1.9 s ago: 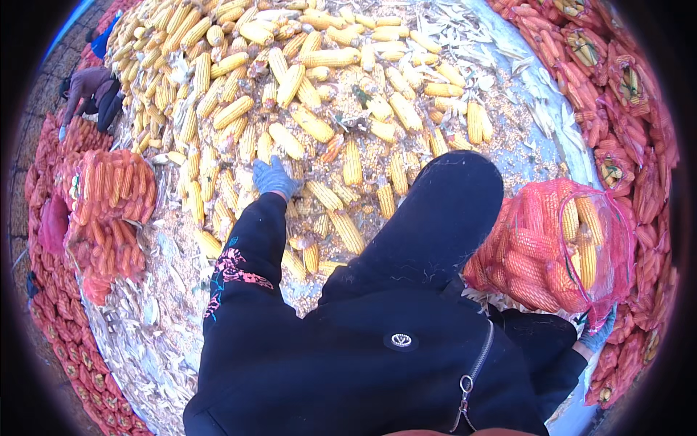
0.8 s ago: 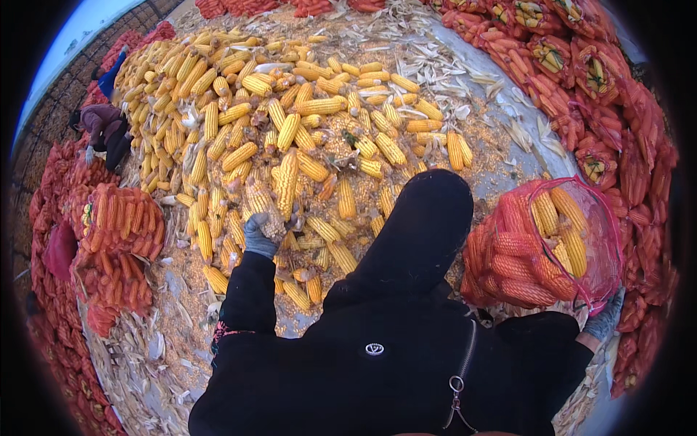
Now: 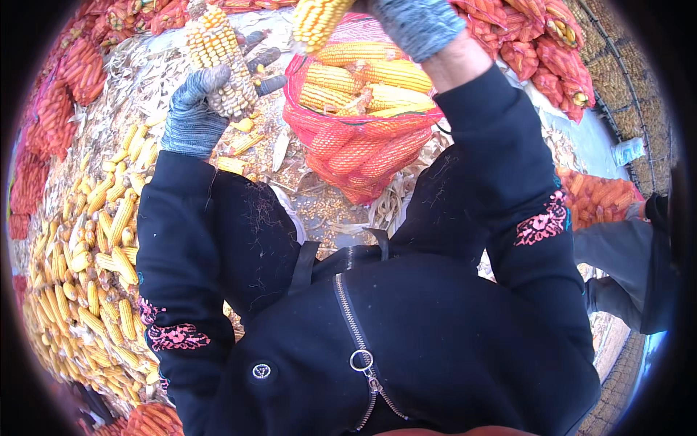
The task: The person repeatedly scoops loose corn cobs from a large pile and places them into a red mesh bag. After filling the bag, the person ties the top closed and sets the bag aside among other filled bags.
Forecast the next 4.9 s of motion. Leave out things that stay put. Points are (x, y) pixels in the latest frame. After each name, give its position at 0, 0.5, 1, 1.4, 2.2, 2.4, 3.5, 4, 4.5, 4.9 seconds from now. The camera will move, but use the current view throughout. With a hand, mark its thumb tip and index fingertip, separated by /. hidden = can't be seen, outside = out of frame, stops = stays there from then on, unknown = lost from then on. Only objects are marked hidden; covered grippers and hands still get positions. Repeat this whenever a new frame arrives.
red mesh bag of corn: (362, 114) (362, 114) (362, 114) (364, 104) (363, 93) (377, 90) (340, 102) (356, 101) (344, 96) (374, 85)
pale whitish corn cob: (221, 62) (250, 59) (276, 36) (363, 25) (395, 39) (479, 37) (506, 222) hidden hidden hidden
long yellow corn cob: (319, 20) (383, 101) hidden hidden hidden hidden hidden hidden hidden hidden
left hand: (214, 73)/(248, 35) (217, 49)/(243, 35) (244, 34)/(255, 24) (301, 66)/(279, 76) (269, 54)/(269, 52) (244, 55)/(250, 58) (219, 57)/(226, 57) (231, 49)/(235, 51) (234, 72)/(237, 72) (295, 5)/(303, 8)
right hand: outside (403, 109)/(384, 90) (280, 60)/(279, 27) (403, 16)/(361, 28) (437, 29)/(397, 39) (503, 56)/(479, 41) (515, 223)/(512, 234) (455, 74)/(446, 82) (397, 89)/(393, 90) (450, 77)/(452, 76)

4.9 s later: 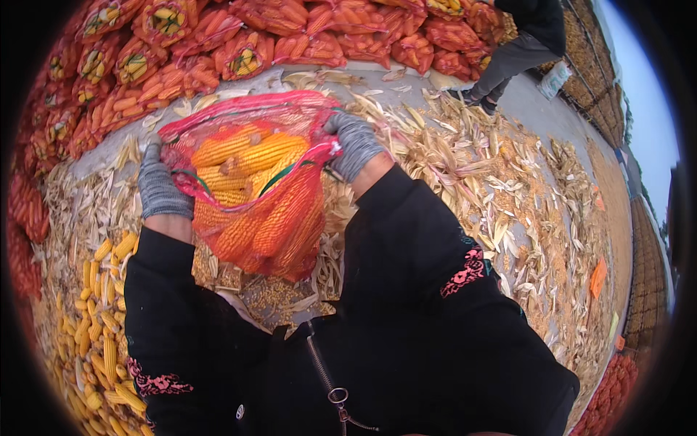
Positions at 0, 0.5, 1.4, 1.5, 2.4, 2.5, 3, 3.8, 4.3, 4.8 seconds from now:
red mesh bag of corn: (253, 180) (243, 196) (302, 156) (309, 151) (296, 167) (286, 167) (254, 192) (275, 192) (280, 191) (299, 158)
pair of yellow corn cobs: hidden hidden hidden hidden (160, 394) (160, 394) (81, 277) (239, 207) (261, 199) hidden
left hand: (153, 133)/(163, 130) (138, 152)/(144, 155) (152, 392)/(135, 396) (139, 385)/(123, 390) (181, 399)/(160, 397) (179, 401)/(159, 399) (100, 318)/(75, 268) (222, 226)/(222, 199) (236, 218)/(253, 193) (268, 213)/(260, 193)
right hand: (327, 128)/(329, 126) (338, 106)/(334, 105) (376, 95)/(369, 81) (380, 101)/(375, 81) (365, 102)/(357, 104) (358, 105)/(350, 104) (337, 111)/(325, 98) (365, 86)/(368, 85) (376, 86)/(385, 84) (377, 82)/(367, 76)

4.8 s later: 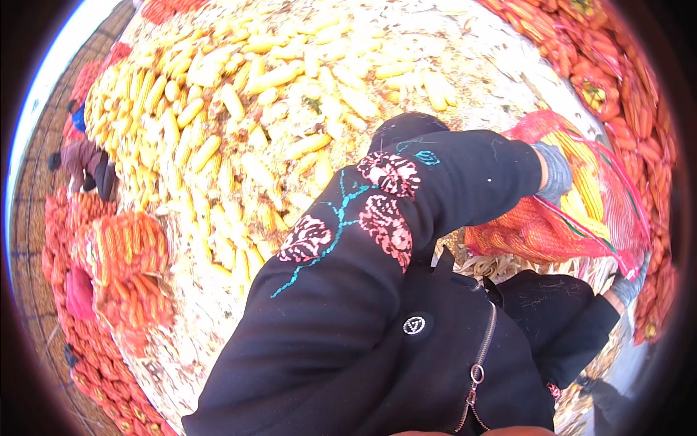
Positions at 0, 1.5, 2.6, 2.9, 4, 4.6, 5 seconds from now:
red mesh bag of corn: (566, 202) (559, 204) (569, 232) (578, 208) (579, 215) (564, 208) (553, 190)
yellow corn cob: hidden (314, 150) (605, 218) (596, 183) (574, 176) hidden hidden
left hand: (553, 213)/(558, 194) (306, 159)/(303, 152) (597, 214)/(622, 194) (574, 209)/(592, 205) (568, 150)/(592, 157) (601, 174)/(614, 164) (350, 141)/(333, 117)

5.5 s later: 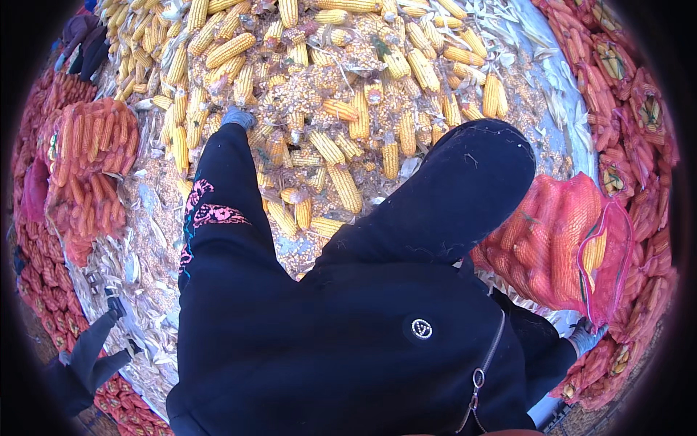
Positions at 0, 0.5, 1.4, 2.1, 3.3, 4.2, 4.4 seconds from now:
red mesh bag of corn: (558, 245) (553, 242) (544, 223) stops
thick yellow corn cob: hidden (252, 147) (316, 149) stops
left hand: (255, 119)/(232, 110) (262, 150)/(253, 139) (326, 147)/(318, 141) stops
right hand: (596, 325)/(603, 323) (588, 314)/(605, 309) (582, 294)/(601, 290) (591, 289)/(601, 284) (599, 291)/(599, 277) (596, 283)/(593, 271) (596, 284)/(593, 272)

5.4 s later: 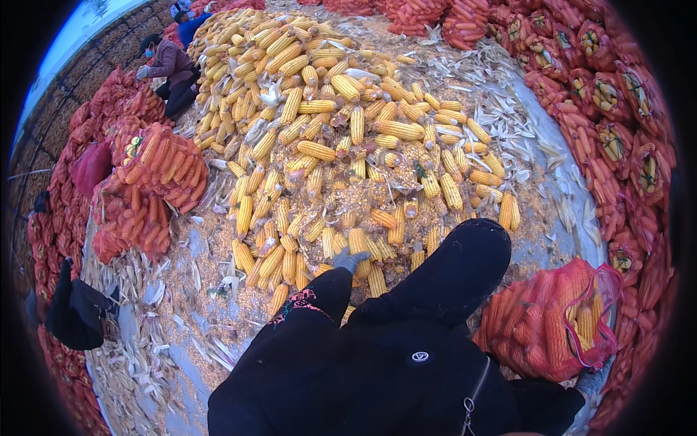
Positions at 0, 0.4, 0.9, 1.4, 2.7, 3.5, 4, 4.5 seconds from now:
red mesh bag of corn: (550, 320) (553, 324) (570, 342) (567, 342) (546, 323) stops
thick yellow corn cob: (358, 251) (384, 193) (609, 305) (559, 317) hidden hidden hidden hidden
left hand: (367, 256)/(355, 248) (386, 210)/(385, 180) (611, 310)/(615, 300) (545, 310)/(570, 314) (579, 266)/(583, 261) (580, 237)/(582, 230) (581, 257)/(584, 250) (584, 249)/(587, 240)
right hand: (609, 356)/(607, 348) (605, 364)/(606, 354) (611, 388)/(615, 375) (615, 390)/(612, 389) (599, 367)/(613, 365) (596, 362)/(615, 357) stops

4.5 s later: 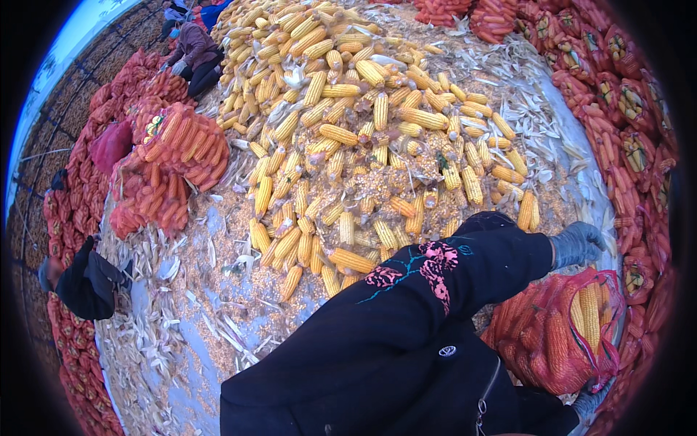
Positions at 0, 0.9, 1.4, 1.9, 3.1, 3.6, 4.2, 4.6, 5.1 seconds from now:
long yellow corn cob: hidden hidden hidden (328, 216) (398, 189) (570, 192) (569, 206) stops
left hand: (600, 258)/(603, 249) (348, 175)/(336, 145) (331, 190)/(325, 165) (351, 245)/(338, 223) (407, 196)/(416, 193) (584, 198)/(575, 197) (580, 214)/(574, 205) (580, 207)/(573, 208) (584, 209)/(578, 207)
right hand: (594, 381)/(612, 374) (596, 392)/(613, 390) (593, 396)/(611, 391) (597, 378)/(616, 372) (600, 373)/(612, 366) (601, 378)/(609, 370) (598, 379)/(610, 374) stops

